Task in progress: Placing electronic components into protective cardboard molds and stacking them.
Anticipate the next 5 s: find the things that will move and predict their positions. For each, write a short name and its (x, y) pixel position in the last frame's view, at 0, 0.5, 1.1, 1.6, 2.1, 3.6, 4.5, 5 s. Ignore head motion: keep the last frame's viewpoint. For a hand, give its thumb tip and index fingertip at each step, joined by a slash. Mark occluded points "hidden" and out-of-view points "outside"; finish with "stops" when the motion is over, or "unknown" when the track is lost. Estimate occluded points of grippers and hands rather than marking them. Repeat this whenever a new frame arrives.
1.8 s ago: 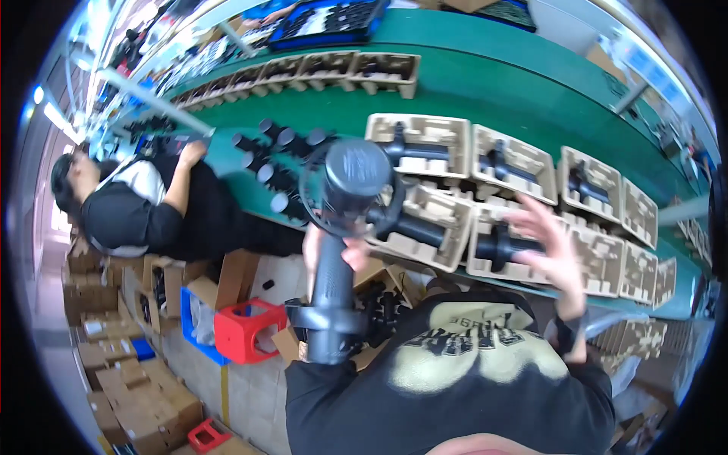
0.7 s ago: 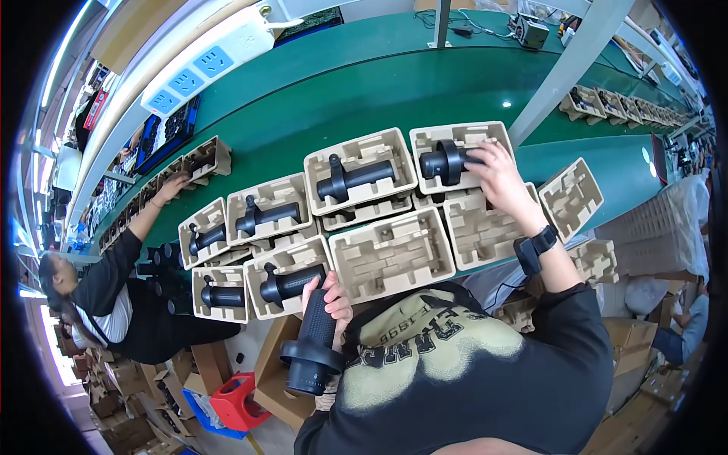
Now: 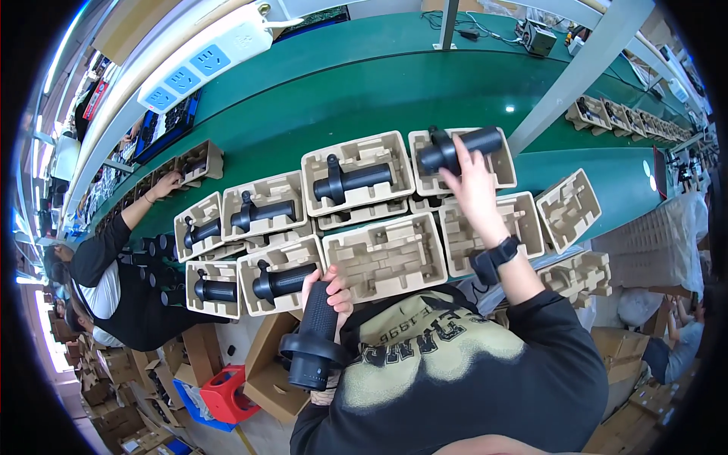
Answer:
black cylindrical component with ring: (458, 150) (461, 177) stops
black cylindrical component with ring: (316, 336) (321, 335) (364, 301) (369, 274) (383, 267) stops
black cylindrical component with ring: hidden hidden hidden hidden hidden (195, 349) (496, 250) (469, 288)
left hand: (315, 270)/(332, 265) (316, 270)/(333, 265) (392, 307)/(396, 282) (361, 293)/(353, 269) (360, 295)/(370, 276) (257, 317)/(274, 328) (314, 258)/(305, 264) (246, 269)/(239, 280)
right hand: (449, 164)/(465, 138) (464, 177)/(477, 158) (397, 323)/(362, 272) (407, 280)/(380, 265) (410, 285)/(387, 274) (241, 369)/(225, 327) (446, 251)/(460, 238) (442, 242)/(454, 240)

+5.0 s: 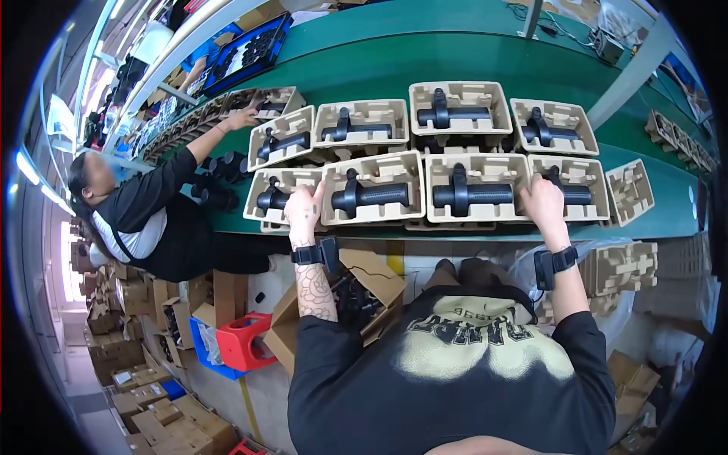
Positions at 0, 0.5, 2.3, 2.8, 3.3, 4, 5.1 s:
black cylindrical component with ring: (549, 132) (549, 132) (549, 132) (549, 132) (549, 132) (551, 131) (501, 90)
black cylindrical component with ring: (472, 195) (494, 214) (610, 109) (623, 106) (627, 107) (627, 107) hidden
black cylindrical component with ring: (565, 195) (630, 221) (651, 115) (658, 112) (658, 116) hidden hidden
black cylindrical component with ring: (276, 199) hidden (523, 82) (541, 78) (562, 74) (547, 71) (547, 71)
black cylindrical component with ring: (370, 196) (365, 214) (556, 100) (573, 98) (579, 94) (589, 86) (589, 86)
black cylindrical component with ring: (282, 142) (282, 142) hidden hidden hidden (278, 147) (293, 91)
beige cardboard mold: (281, 196) (291, 194) (520, 77) (549, 76) (558, 74) (549, 69) (549, 69)
beige cardboard mold: (372, 189) (370, 206) (560, 97) (580, 96) (594, 89) stops
beige cardboard mold: (477, 188) (498, 207) (610, 107) (624, 104) (627, 105) (627, 105) hidden
beige cardboard mold: (569, 188) (598, 209) (644, 120) (650, 118) (653, 121) hidden hidden
beige cardboard mold: (281, 138) (281, 138) (281, 138) (281, 138) (281, 138) (279, 141) (293, 93)
beige cardboard mold: (361, 123) (361, 123) (361, 123) (361, 123) (361, 123) (357, 124) (349, 94)
beige cardboard mold: (554, 127) (554, 127) (554, 127) (554, 127) (554, 127) (548, 124) (502, 88)
left hand: (321, 188)/(308, 199) (295, 203)/(286, 215) (534, 90)/(531, 87) (579, 94)/(574, 98) (545, 70)/(534, 73) (300, 120)/(290, 128) (325, 112)/(316, 97)
right hand: (521, 188)/(531, 189) (556, 209)/(561, 209) (626, 114)/(629, 117) (625, 123)/(628, 124) (666, 135)/(663, 130) (498, 109)/(513, 113) (464, 82)/(466, 77)

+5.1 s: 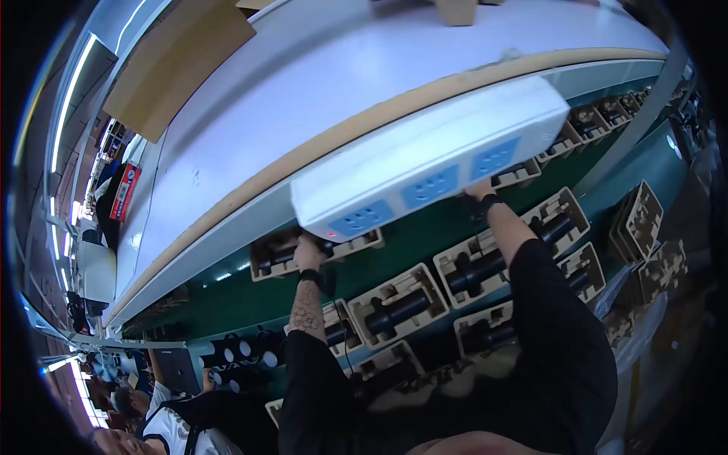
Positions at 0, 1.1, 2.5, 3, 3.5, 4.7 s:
black cylindrical component with ring: (510, 174) (527, 152) stops
black cylindrical component with ring: (284, 253) (319, 220) stops
beige cardboard mold: (284, 253) (318, 218) stops
beige cardboard mold: (350, 239) (384, 192) stops
beige cardboard mold: (512, 173) (528, 148) stops
cardboard mold with black component: (491, 330) (491, 330) (491, 330) (437, 360) (335, 376) (422, 408)
cardboard mold with black component: (578, 276) (578, 276) (571, 284) (524, 332) (412, 340) hidden
beige cardboard mold: (642, 220) (642, 220) (642, 220) (642, 220) (642, 220) (609, 250)
left hand: (324, 254)/(307, 238) (343, 318)/(327, 320) (405, 321)/(404, 313) (487, 360)/(476, 354) (366, 362)/(360, 354) (608, 261)/(595, 258)
right hand: (464, 172)/(463, 164) (521, 245)/(528, 232) (552, 265)/(561, 251) (502, 361)/(502, 332) (403, 362)/(388, 348) (636, 236)/(636, 229)

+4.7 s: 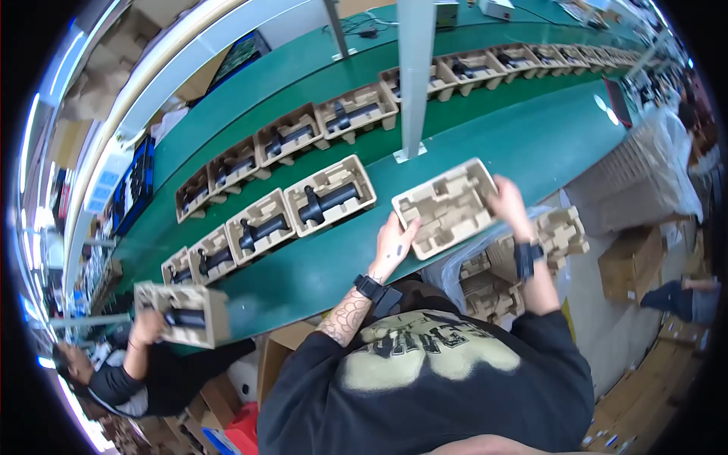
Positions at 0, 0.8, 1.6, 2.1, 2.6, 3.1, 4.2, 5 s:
beige cardboard mold: (448, 208) (287, 294) (205, 317) stops
beige cardboard mold: hidden hidden (287, 296) (250, 315) (249, 314) (239, 309) (190, 291) (194, 267)
beige cardboard mold: hidden hidden hidden hidden hidden hidden (294, 273) (194, 231)
left hand: (417, 218)/(407, 215) (250, 315)/(252, 319) (186, 326)/(186, 330) (220, 318)/(222, 323) (233, 324)/(233, 322) (245, 318)/(249, 314) (196, 286)/(191, 276) (216, 256)/(217, 257)
right hand: (489, 192)/(492, 185) (384, 260)/(382, 238) (320, 285)/(312, 270) (291, 304)/(282, 285) (286, 313)/(278, 291) (253, 334)/(240, 312) (339, 281)/(345, 258) (228, 240)/(232, 212)

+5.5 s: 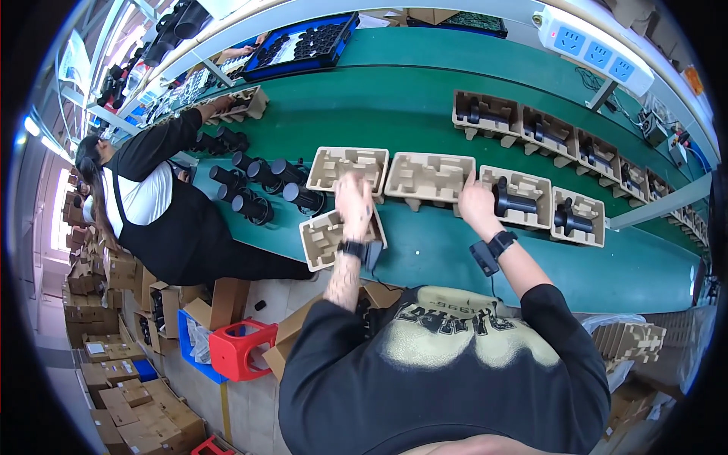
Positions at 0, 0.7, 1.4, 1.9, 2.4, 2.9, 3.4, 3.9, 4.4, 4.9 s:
beige cardboard mold: (336, 237) (364, 229) (372, 236) stops
tall stack of cardboard molds: (628, 341) (628, 341) (633, 332) (625, 363) (621, 351) (602, 378) (653, 399) (678, 303) (671, 272) (680, 275)
left hand: (369, 180)/(359, 174) (381, 231)/(370, 218) (638, 307)/(632, 308) (625, 356)/(625, 346) (623, 334)/(617, 333) (597, 376)/(598, 364) (641, 415)/(649, 398) (663, 278)/(660, 273) (640, 260)/(639, 251) (646, 348)/(664, 319)
right hand: (467, 192)/(477, 171) (565, 302)/(569, 292) (628, 349)/(621, 333) (602, 380)/(600, 367) (601, 368)/(598, 355) (580, 399)/(582, 385) (626, 394)/(631, 376) (658, 327)/(661, 314) (660, 301)/(664, 286) unknown

